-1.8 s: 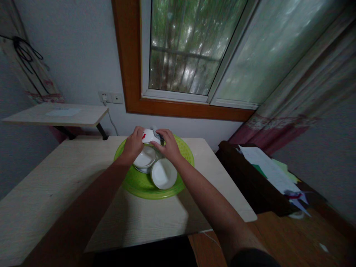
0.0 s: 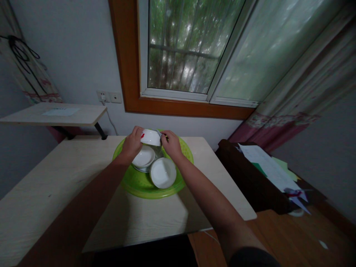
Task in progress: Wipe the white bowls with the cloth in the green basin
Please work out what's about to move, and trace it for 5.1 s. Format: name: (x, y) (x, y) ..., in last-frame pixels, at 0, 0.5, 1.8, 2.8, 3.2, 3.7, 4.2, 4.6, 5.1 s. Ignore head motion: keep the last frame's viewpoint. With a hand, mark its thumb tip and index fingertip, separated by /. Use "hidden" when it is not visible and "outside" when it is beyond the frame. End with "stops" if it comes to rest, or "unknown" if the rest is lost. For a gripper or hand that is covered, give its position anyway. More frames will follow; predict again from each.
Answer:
left hand: (138, 139)/(144, 132) (139, 139)/(145, 132) (138, 136)/(140, 128) (143, 141)/(146, 133) (140, 139)/(144, 132) (140, 139)/(144, 131) (145, 139)/(148, 134) (144, 138)/(146, 133) (146, 140)/(149, 136)
right hand: (163, 135)/(158, 134) (161, 135)/(158, 134) (157, 142)/(159, 131) (164, 140)/(162, 132) (156, 142)/(154, 130) (158, 135)/(157, 131) (157, 137)/(155, 135) (163, 136)/(161, 136) (158, 137)/(155, 136)

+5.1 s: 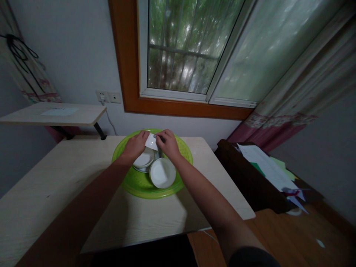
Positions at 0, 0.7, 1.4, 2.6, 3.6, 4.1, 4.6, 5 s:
white bowl with red pattern: (151, 141) (151, 139) (148, 135) (147, 135) (145, 133) (143, 129) (144, 134) (150, 137)
grey cloth: (160, 141) (162, 137) (160, 136) (156, 133) (151, 128) (156, 133) (150, 131) hidden
left hand: (145, 140)/(148, 136) (142, 138)/(146, 132) (136, 138)/(141, 129) (138, 139)/(142, 130) (136, 139)/(140, 128) (132, 137)/(135, 126) (137, 139)/(142, 129) (140, 139)/(144, 129)
right hand: (157, 137)/(155, 136) (161, 136)/(159, 135) (159, 138)/(160, 139) (157, 140)/(154, 139) (151, 146)/(150, 129) (155, 140)/(154, 127) (151, 145)/(147, 131) (156, 144)/(157, 129)

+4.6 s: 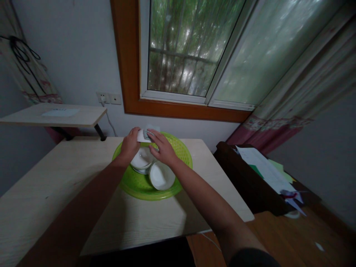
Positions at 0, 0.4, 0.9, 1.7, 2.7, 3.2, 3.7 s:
white bowl with red pattern: (144, 136) (150, 138) (154, 137) (150, 135) (156, 140) (150, 141) (150, 142)
grey cloth: (150, 133) hidden hidden (164, 139) (167, 146) (157, 130) (156, 131)
left hand: (137, 140)/(142, 130) (140, 141)/(144, 131) (143, 141)/(146, 132) (136, 139)/(141, 129) (149, 141)/(149, 132) (147, 139)/(150, 132) (145, 137)/(146, 135)
right hand: (151, 147)/(147, 133) (155, 146)/(157, 130) (165, 143)/(160, 135) (156, 138)/(158, 130) (163, 133)/(162, 130) (153, 138)/(154, 127) (153, 137)/(154, 128)

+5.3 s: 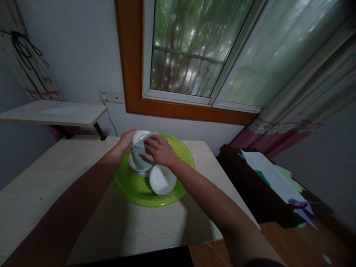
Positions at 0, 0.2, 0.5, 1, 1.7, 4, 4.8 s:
white bowl with red pattern: (142, 141) (143, 142) (143, 142) (143, 142) (143, 141) (135, 148) (136, 148)
grey cloth: (143, 151) (144, 153) (146, 156) (147, 144) (144, 151) (141, 146) (144, 149)
right hand: (144, 156)/(145, 147) (145, 152)/(144, 146) (150, 149)/(147, 147) (147, 151)/(143, 145) (148, 154)/(142, 149) (145, 152)/(139, 146) (147, 155)/(145, 150)

